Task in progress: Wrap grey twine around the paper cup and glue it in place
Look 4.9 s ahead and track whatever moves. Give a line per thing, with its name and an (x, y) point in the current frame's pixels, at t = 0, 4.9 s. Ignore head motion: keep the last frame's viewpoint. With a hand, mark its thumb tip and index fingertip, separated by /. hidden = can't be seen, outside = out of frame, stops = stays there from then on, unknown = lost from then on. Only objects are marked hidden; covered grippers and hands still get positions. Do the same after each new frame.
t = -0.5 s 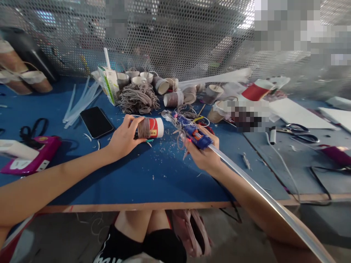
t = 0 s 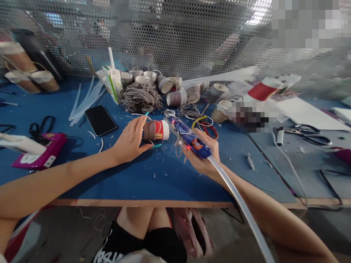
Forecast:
blue hot glue gun with long glue stick: (190, 138) (184, 156)
left hand: (153, 142)/(148, 115) (212, 209)/(206, 209)
right hand: (183, 142)/(186, 144) (178, 157)/(179, 159)

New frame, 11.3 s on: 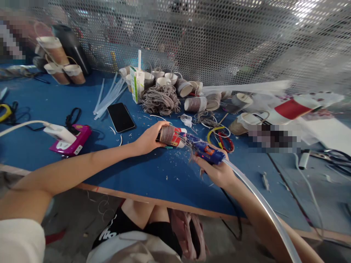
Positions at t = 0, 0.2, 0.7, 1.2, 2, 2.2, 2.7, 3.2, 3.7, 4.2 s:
red and white paper cup wrapped in grey twine: (173, 136) (173, 136) (168, 134) (162, 131) (165, 136) stops
blue hot glue gun with long glue stick: (207, 150) (222, 146) (206, 141) (191, 146) stops
left hand: (165, 145)/(169, 125) (166, 146)/(167, 124) (161, 129)/(164, 119) (155, 117)/(163, 117) (158, 125)/(166, 123) (159, 126)/(167, 124) (158, 125)/(166, 124) (157, 120)/(165, 121) stops
right hand: (192, 156)/(197, 157) (201, 148)/(206, 149) (200, 148)/(209, 143) (192, 150)/(194, 144) (203, 136)/(196, 146) (194, 143)/(190, 152) (206, 136)/(200, 145) (212, 134)/(213, 139) (199, 140)/(189, 145) (203, 141)/(201, 148)

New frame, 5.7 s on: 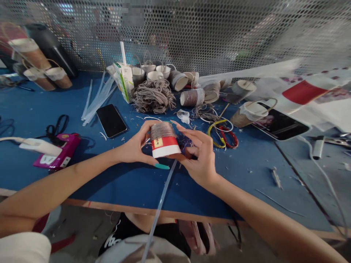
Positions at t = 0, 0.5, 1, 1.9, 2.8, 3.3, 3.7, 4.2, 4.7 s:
red and white paper cup wrapped in grey twine: (165, 140) (159, 129) (155, 126) (154, 124) (158, 128) stops
blue hot glue gun with long glue stick: (185, 146) (185, 146) (189, 150) hidden (191, 156) (192, 156) (194, 156) (196, 155) (200, 153)
left hand: (158, 164)/(164, 125) (156, 148)/(156, 115) (154, 140)/(152, 112) (154, 142)/(147, 111) (155, 144)/(153, 115) (155, 144)/(153, 115) (155, 146)/(152, 116) stops
right hand: (170, 154)/(185, 134) (173, 150)/(181, 140) (189, 153)/(199, 146) unknown

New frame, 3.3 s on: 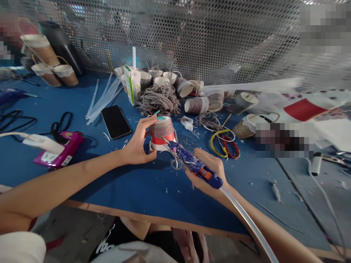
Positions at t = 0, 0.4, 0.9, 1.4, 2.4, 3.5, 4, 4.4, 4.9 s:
red and white paper cup wrapped in grey twine: (163, 134) (162, 134) (162, 133) (163, 133) (159, 128) (175, 140) stops
blue hot glue gun with long glue stick: (196, 165) (198, 165) (200, 164) (204, 162) (201, 140) (204, 154) stops
left hand: (158, 149)/(159, 121) (158, 151)/(159, 122) (158, 151)/(157, 122) (159, 152)/(156, 121) (156, 147)/(148, 117) (170, 156)/(171, 126) (170, 159)/(168, 126) stops
right hand: (187, 164)/(197, 170) (188, 163)/(200, 170) (191, 162)/(204, 170) (193, 160)/(207, 169) (197, 146)/(206, 145) (229, 149)/(223, 150) (218, 183)/(210, 175) (209, 164)/(204, 172) (226, 154)/(220, 157)

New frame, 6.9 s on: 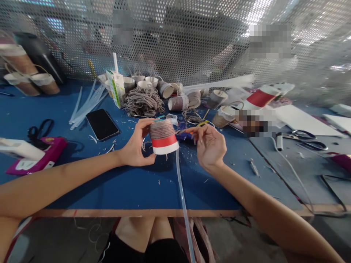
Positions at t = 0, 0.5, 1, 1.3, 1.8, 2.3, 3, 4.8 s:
red and white paper cup wrapped in grey twine: (164, 137) (167, 142) (167, 148) (166, 140) (162, 132) (162, 131) (162, 133) (147, 120)
left hand: (158, 154)/(156, 124) (156, 167)/(162, 127) (159, 165)/(165, 129) (162, 158)/(160, 125) (160, 148)/(156, 118) (160, 147)/(154, 119) (159, 150)/(154, 121) (147, 135)/(139, 112)
right hand: (210, 125)/(201, 138) (170, 169)/(189, 126) (164, 166)/(180, 128) (166, 163)/(180, 122) (176, 160)/(187, 131) (193, 140)/(191, 141) (173, 153)/(181, 141) (211, 161)/(198, 153)

